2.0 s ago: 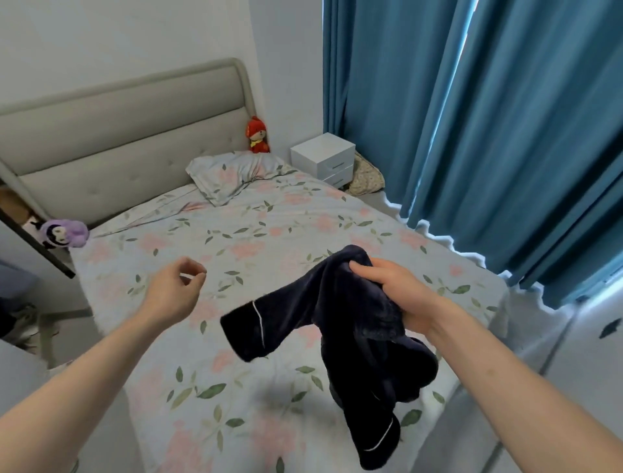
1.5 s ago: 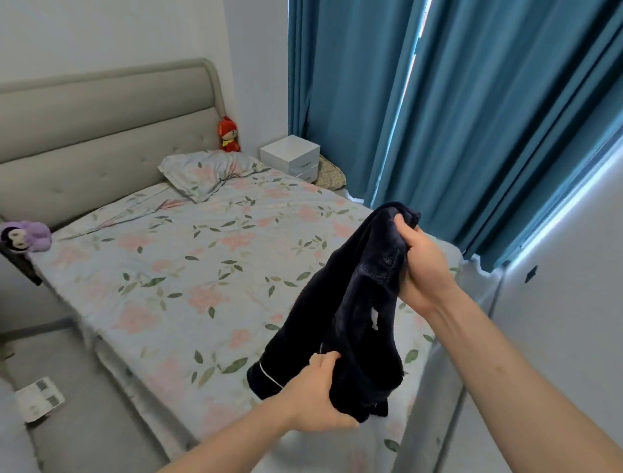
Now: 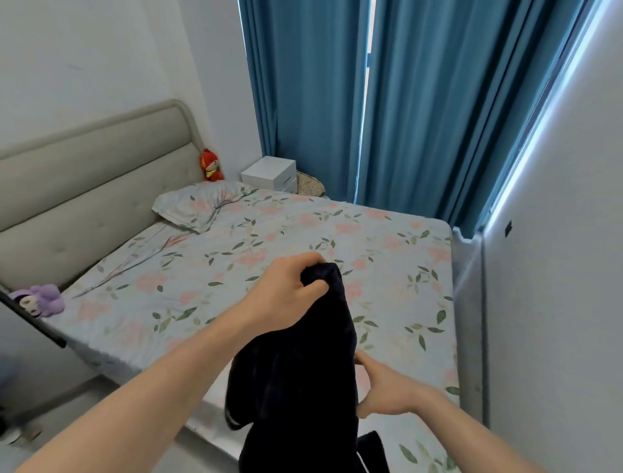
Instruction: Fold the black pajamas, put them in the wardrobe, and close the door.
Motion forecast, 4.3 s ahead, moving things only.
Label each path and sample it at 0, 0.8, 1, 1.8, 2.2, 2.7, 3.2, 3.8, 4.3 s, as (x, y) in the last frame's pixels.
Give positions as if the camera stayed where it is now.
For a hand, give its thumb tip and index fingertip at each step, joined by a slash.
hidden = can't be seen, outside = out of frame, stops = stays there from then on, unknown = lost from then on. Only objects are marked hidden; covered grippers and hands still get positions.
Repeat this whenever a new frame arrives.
dark navy velvet pajama top: (302, 375) (339, 380) (349, 411) (306, 364) (307, 332) (316, 311) (320, 345) (322, 350) (318, 346)
left hand: (322, 280)/(328, 282) (289, 296)/(280, 296) (270, 386)/(250, 370) (238, 358)/(231, 350) (252, 292)/(249, 295) (282, 260)/(276, 250) (309, 384)/(309, 363) (270, 375)/(273, 375) (261, 329)/(250, 320)
right hand: (355, 414)/(336, 353) (378, 342)/(375, 338) (394, 356)/(397, 359) (368, 321)/(380, 326) (371, 308)/(372, 302) (373, 268)/(376, 261) (351, 375)/(363, 376) (370, 414)/(364, 424) (316, 366)/(327, 350)

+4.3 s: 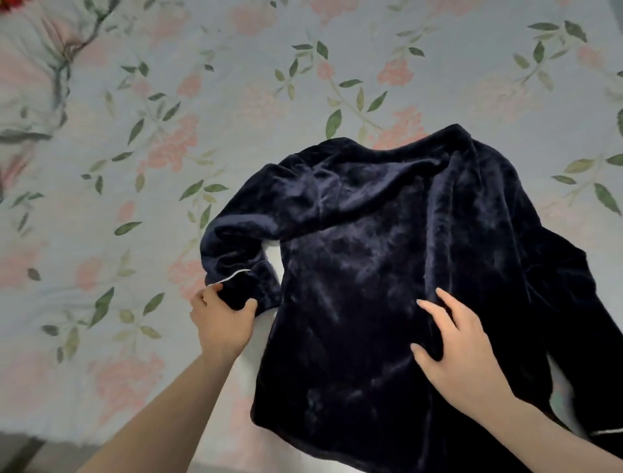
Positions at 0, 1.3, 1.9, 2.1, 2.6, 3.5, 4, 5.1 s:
dark navy velvet pajama top: (394, 297) (403, 310) (408, 310) (414, 314) (394, 311) (389, 311) (381, 291) (383, 280)
left hand: (252, 301)/(221, 290) (356, 354)/(326, 314) (381, 392)/(356, 323) (374, 389)/(356, 322) (354, 401)/(377, 368) (381, 372)/(379, 311) (326, 190)/(305, 179) (321, 184)/(318, 166)
right hand: (411, 349)/(419, 303) (442, 326)/(447, 296) (622, 369)/(620, 366) outside (445, 389)/(437, 337) (416, 309)/(417, 278) (427, 204)/(464, 188) (428, 182)/(430, 173)

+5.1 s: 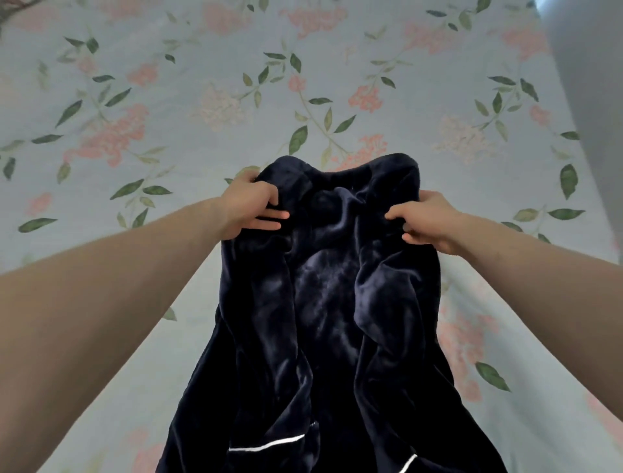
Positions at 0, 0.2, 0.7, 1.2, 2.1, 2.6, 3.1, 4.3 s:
dark navy velvet pajama top: (331, 317) (331, 332) (334, 384) (333, 389) (329, 360) (335, 392) (336, 407) (345, 421)
left hand: (273, 203)/(274, 182) (263, 224)/(275, 203) (234, 369)/(255, 347) (299, 326)/(273, 268) (312, 344)/(267, 299) (281, 350)/(283, 312) (291, 399)/(281, 348) (196, 378)/(200, 348)
right hand: (388, 215)/(390, 205) (416, 230)/(407, 219) (445, 392)/(417, 343) (385, 335)/(399, 295) (369, 346)/(402, 316) (388, 372)/(393, 334) (390, 398)/(391, 352) (474, 432)/(475, 405)

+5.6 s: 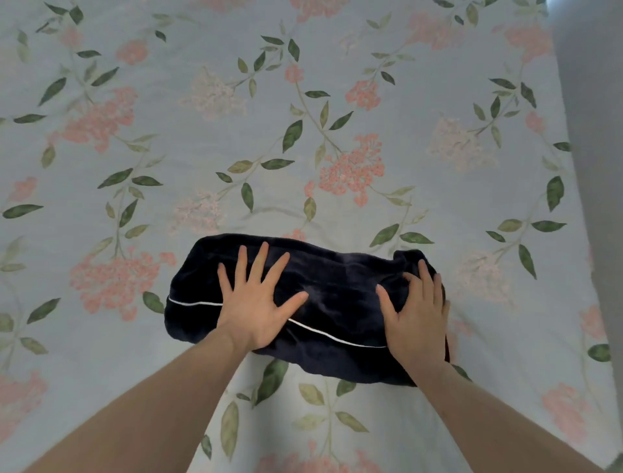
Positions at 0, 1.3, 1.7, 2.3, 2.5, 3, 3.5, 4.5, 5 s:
dark navy velvet pajama top: (311, 308) (321, 311) (319, 304) (319, 297) (324, 298) (245, 295) (202, 298) (208, 300) (229, 297)
left hand: (304, 292)/(285, 251) (320, 303)/(306, 260) (364, 333)/(345, 276) (356, 313)/(344, 268) (357, 308)/(347, 263) (241, 300)/(266, 283) (178, 279)/(170, 264) (181, 259)/(188, 259) (205, 258)/(183, 255)
right hand: (382, 286)/(403, 275) (405, 281)/(421, 263) (425, 304)/(427, 297) (404, 304)/(405, 291) (400, 307)/(403, 293) (298, 275)/(298, 257) (209, 294)/(195, 251) (221, 280)/(256, 233) (242, 293)/(269, 248)

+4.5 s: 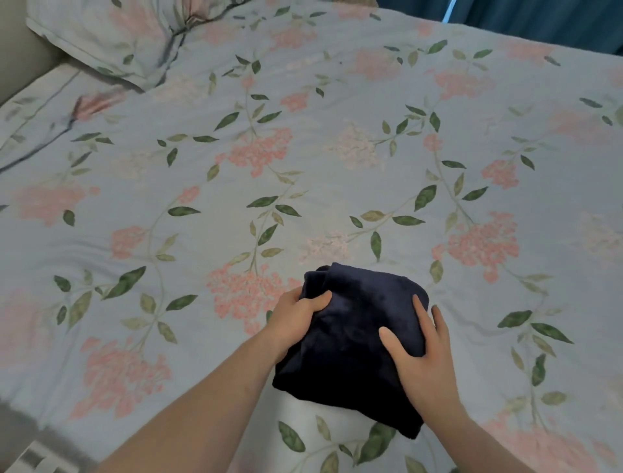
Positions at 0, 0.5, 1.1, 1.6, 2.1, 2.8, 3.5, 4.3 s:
dark navy velvet pajama top: (352, 343) (356, 342) outside hidden hidden hidden hidden hidden
left hand: (332, 296)/(332, 295) (345, 299)/(312, 287) (364, 395)/(367, 404) unknown
right hand: (378, 330)/(412, 291) (369, 342)/(406, 305) (470, 459)/(474, 413) unknown

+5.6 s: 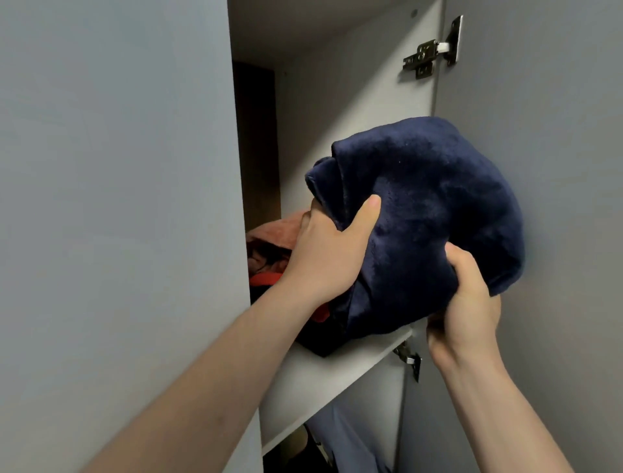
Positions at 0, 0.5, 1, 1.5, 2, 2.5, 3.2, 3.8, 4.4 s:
dark navy velvet pajama top: (419, 224) (415, 197) (331, 136) (266, 237) (278, 295) (275, 305) (264, 289) (270, 330) hidden
left hand: (377, 192)/(354, 191) (368, 226)/(350, 135) (231, 204)/(237, 123) (230, 212)/(233, 147) (248, 248)/(259, 205) (258, 249)/(255, 229) (259, 255)/(226, 253) (259, 319)/(256, 310) (273, 459)/(291, 419)
right hand: (435, 250)/(445, 241) (419, 224)/(420, 216) (343, 149)/(382, 160) (238, 259)/(251, 258) (249, 310)/(275, 305) (253, 319)/(278, 324) (262, 324)/(259, 290) (293, 357)/(290, 308) outside/(407, 412)

